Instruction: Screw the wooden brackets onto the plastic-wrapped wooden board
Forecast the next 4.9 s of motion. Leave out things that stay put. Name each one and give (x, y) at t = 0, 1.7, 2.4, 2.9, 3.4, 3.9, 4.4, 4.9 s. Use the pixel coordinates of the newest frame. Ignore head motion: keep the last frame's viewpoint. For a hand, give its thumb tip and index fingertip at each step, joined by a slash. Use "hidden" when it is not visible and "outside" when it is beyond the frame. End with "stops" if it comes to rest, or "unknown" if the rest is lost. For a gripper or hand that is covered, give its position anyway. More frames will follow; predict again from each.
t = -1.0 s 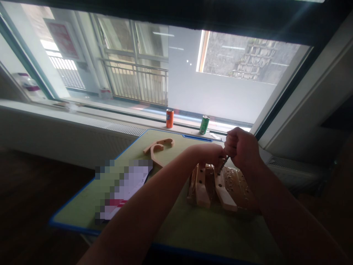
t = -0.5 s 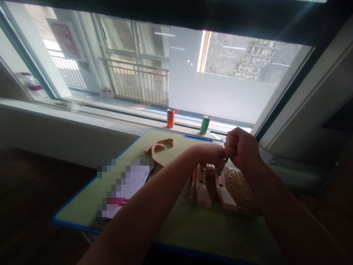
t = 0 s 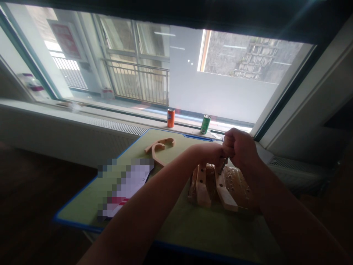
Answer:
black-handled screwdriver: (225, 161) (224, 161) (225, 160) (238, 154) (234, 172) (233, 173) (236, 175) (233, 174)
right hand: (226, 133)/(238, 140) (221, 137)/(231, 144) (221, 138)/(231, 144) (234, 132)/(249, 146) (224, 173)/(220, 172) stops

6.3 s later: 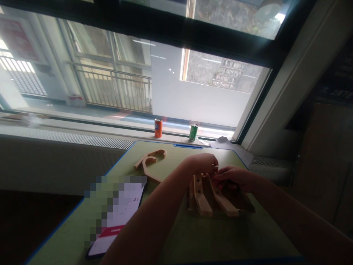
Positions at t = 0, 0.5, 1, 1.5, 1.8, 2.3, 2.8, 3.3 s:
angled wooden bracket: (221, 199) (229, 203) (221, 200) (220, 196) (218, 197) (215, 197) (215, 198) (212, 197)
left hand: (212, 173)/(215, 173) (219, 173)/(220, 167) (219, 170)/(220, 165) (213, 169)/(212, 167) (211, 171)/(213, 168) (209, 172)/(210, 169) stops
right hand: (216, 179)/(215, 180) (224, 177)/(222, 180) (224, 176)/(221, 178) (215, 174)/(212, 176) (214, 174)/(211, 177) (210, 176)/(209, 179) stops

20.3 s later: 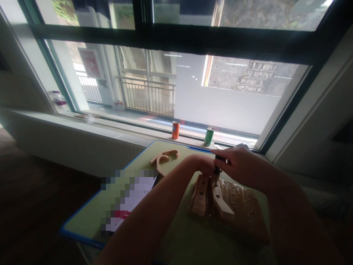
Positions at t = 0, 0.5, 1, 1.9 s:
right hand: (218, 161)/(216, 164) (221, 160)/(216, 161) (219, 158)/(214, 159) (218, 155)/(229, 164)

